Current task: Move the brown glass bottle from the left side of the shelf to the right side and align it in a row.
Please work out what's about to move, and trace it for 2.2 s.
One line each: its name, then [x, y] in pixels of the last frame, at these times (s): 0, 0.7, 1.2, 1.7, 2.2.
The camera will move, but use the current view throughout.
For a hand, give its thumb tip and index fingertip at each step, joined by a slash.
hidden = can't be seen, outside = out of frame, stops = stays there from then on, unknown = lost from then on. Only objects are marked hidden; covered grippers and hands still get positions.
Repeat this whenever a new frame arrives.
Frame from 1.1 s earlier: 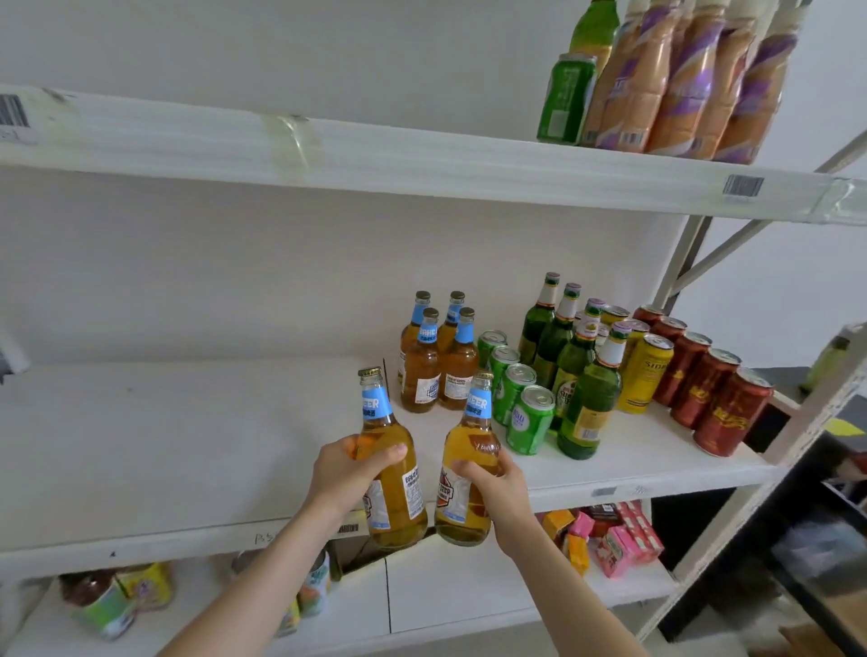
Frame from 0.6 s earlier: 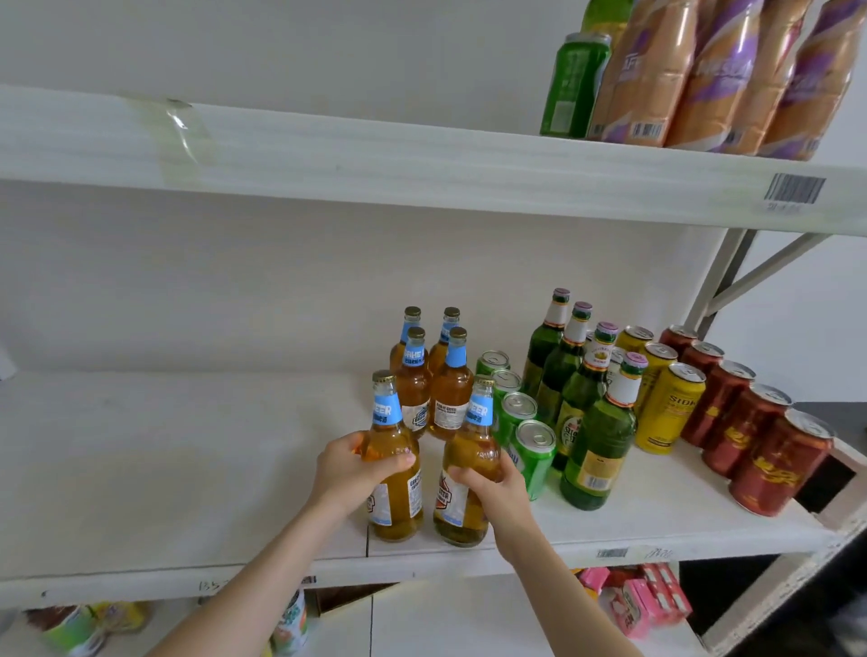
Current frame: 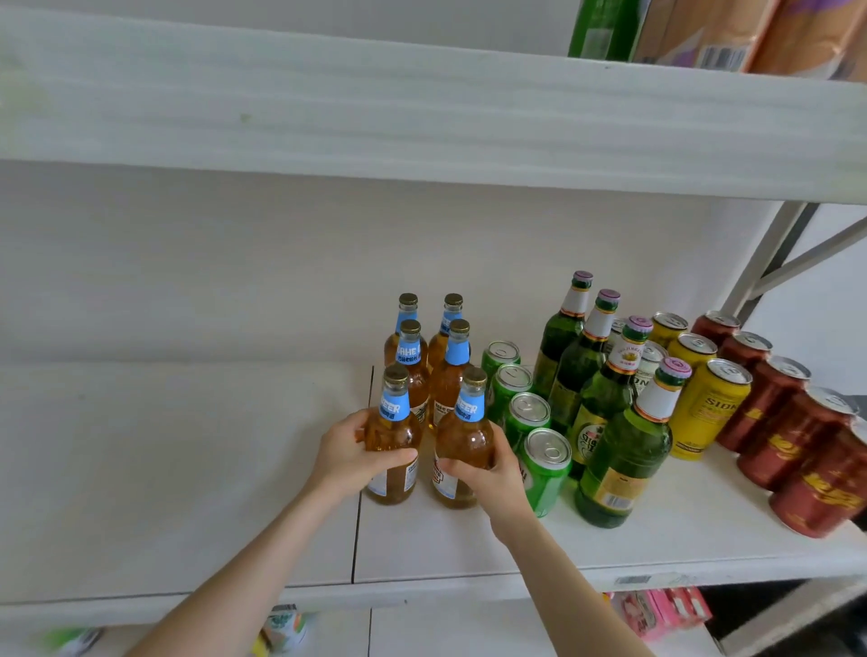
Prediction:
amber beer bottle with blue neck label: [392, 446] [394, 445] [404, 434] stops
amber beer bottle with blue neck label: [463, 448] [461, 446] [459, 434] [460, 428] [460, 426]
left hand: [414, 450]/[397, 420] [398, 488]/[374, 451] [406, 475]/[383, 440] [408, 468]/[386, 436] [406, 464]/[386, 435]
right hand: [437, 467]/[466, 421] [448, 476]/[478, 434] [446, 462]/[478, 425] [445, 455]/[477, 418] [445, 451]/[483, 417]

